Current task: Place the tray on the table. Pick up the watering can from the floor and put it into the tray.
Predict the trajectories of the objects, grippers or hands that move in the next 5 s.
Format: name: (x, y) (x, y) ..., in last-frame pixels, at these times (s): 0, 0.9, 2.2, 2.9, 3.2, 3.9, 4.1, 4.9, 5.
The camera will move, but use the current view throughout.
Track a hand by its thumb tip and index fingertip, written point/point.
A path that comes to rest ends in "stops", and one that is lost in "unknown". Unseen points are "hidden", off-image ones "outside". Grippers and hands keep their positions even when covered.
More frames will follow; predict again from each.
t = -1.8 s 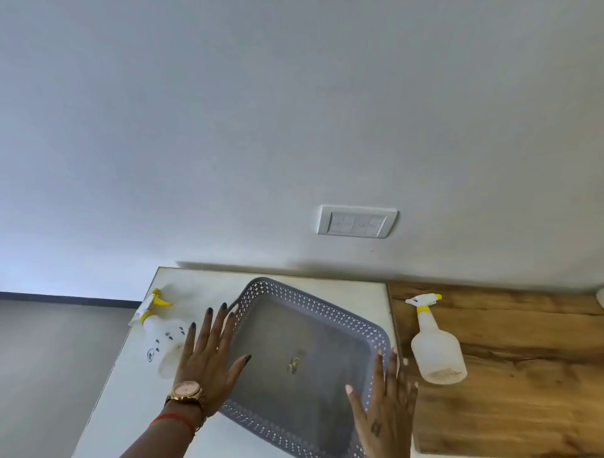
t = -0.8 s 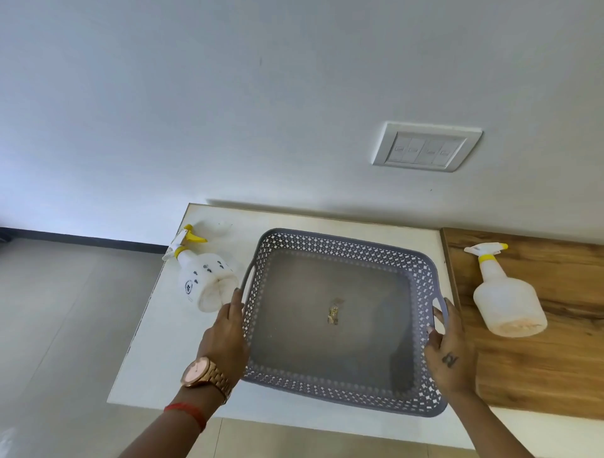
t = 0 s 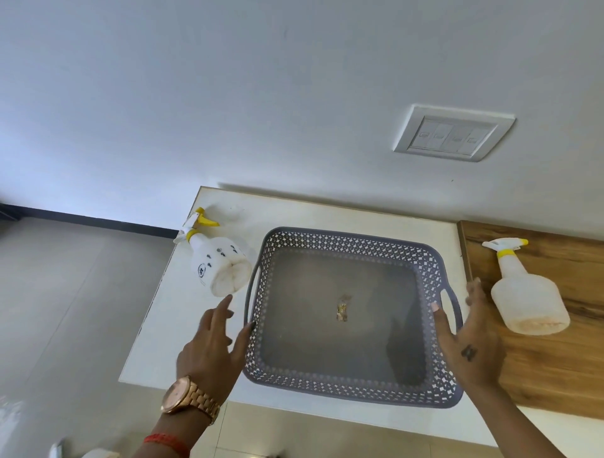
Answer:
white spray bottle with yellow trigger and black markings: (217, 261) (216, 265) (310, 250) (295, 251) stops
white spray bottle with yellow collar and yellow nozzle: (526, 296) (526, 296) (526, 296) (526, 296) (526, 296) (526, 296) (526, 296) (537, 255) (506, 252)
left hand: (252, 324)/(233, 295) (197, 248)/(205, 255) (321, 279)/(290, 242) (307, 281)/(277, 250) (310, 281)/(271, 251) (558, 284)/(521, 239) (553, 283)/(510, 257) (543, 297)/(515, 233) (519, 304)/(484, 227)
right hand: (432, 303)/(468, 281) (192, 241)/(216, 237) (289, 254)/(301, 232) (277, 259)/(285, 235) (291, 272)/(296, 229) (524, 268)/(569, 249) (517, 273)/(565, 263) (557, 282)/(555, 238) (527, 285)/(519, 236)

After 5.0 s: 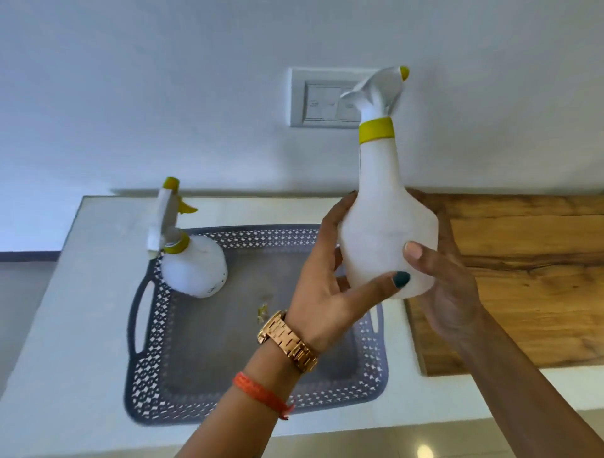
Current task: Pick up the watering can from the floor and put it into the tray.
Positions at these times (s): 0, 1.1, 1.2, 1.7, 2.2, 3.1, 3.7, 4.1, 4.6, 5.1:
white spray bottle with yellow collar and yellow nozzle: (386, 222) (266, 254) (266, 255) (261, 257) stops
left hand: (403, 280)/(363, 197) (270, 295)/(244, 248) (271, 299)/(242, 249) (275, 309)/(235, 258) (446, 356)/(412, 286) outside outside outside outside outside
right hand: (407, 258)/(403, 202) (244, 257)/(260, 235) (246, 259)/(262, 237) (267, 272)/(269, 226) (433, 319)/(460, 271) outside outside outside outside outside

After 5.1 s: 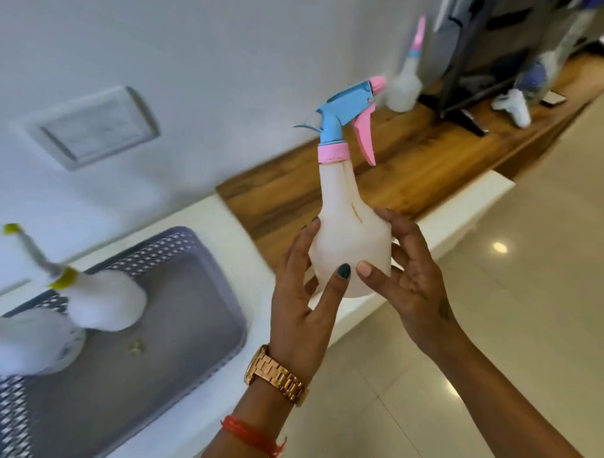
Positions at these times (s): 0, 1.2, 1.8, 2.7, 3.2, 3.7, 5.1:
spray bottle with blue and pink head: (347, 231) (162, 261) stops
left hand: (353, 269)/(325, 218) (189, 283)/(148, 264) (210, 288)/(145, 259) (352, 312)/(314, 267) outside outside outside
right hand: (354, 265)/(376, 210) (147, 265)/(150, 233) (149, 266)/(148, 235) (370, 281)/(380, 241) outside outside outside

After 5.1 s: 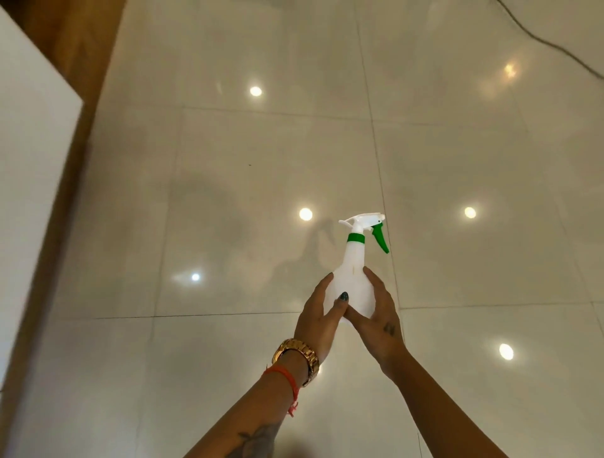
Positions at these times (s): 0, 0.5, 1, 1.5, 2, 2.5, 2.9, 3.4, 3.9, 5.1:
white spray bottle with green trigger: (351, 283) outside hidden hidden hidden hidden hidden hidden hidden hidden
left hand: (343, 290)/(330, 270) outside unknown
right hand: (337, 301)/(365, 267) outside unknown

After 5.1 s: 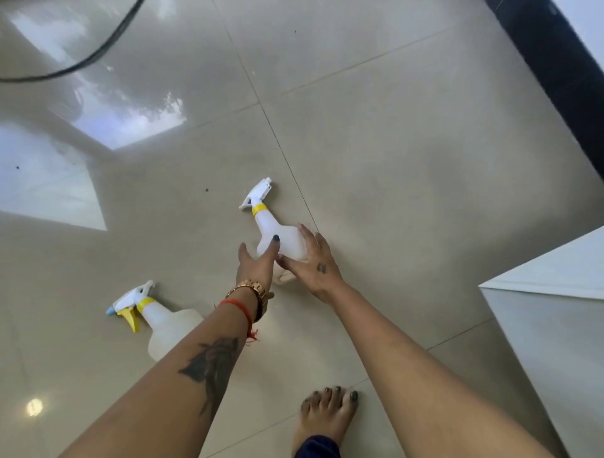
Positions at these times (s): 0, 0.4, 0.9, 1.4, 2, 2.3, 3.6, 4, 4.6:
white spray bottle with yellow collar and white nozzle: (280, 241) (283, 225) hidden hidden hidden hidden hidden hidden hidden
left hand: (276, 237)/(243, 241) (284, 227)/(267, 225) unknown
right hand: (275, 253)/(300, 221) (277, 248)/(305, 206) unknown

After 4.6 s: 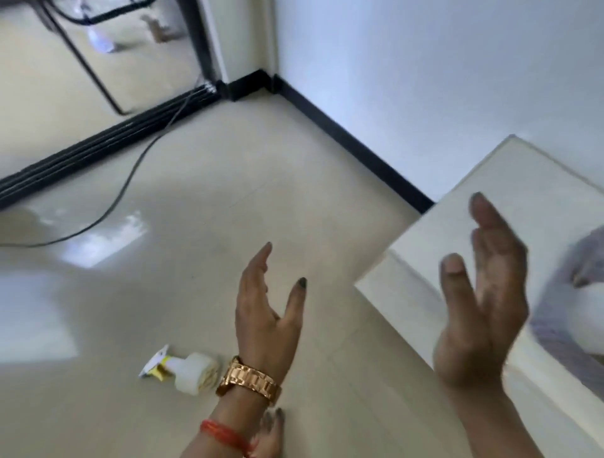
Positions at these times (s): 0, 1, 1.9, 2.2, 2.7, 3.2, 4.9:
spray bottle with yellow trigger and blue nozzle: (191, 371) (191, 371) (181, 307) (238, 220) (493, 156) outside outside
left hand: (306, 277)/(276, 239) (169, 378)/(152, 386) (182, 312)/(168, 307) (241, 228)/(220, 211) (533, 180)/(467, 124) outside outside
right hand: (457, 255)/(484, 208) (179, 362)/(182, 340) (176, 325)/(190, 291) (229, 240)/(255, 205) (469, 185)/(546, 143) outside outside

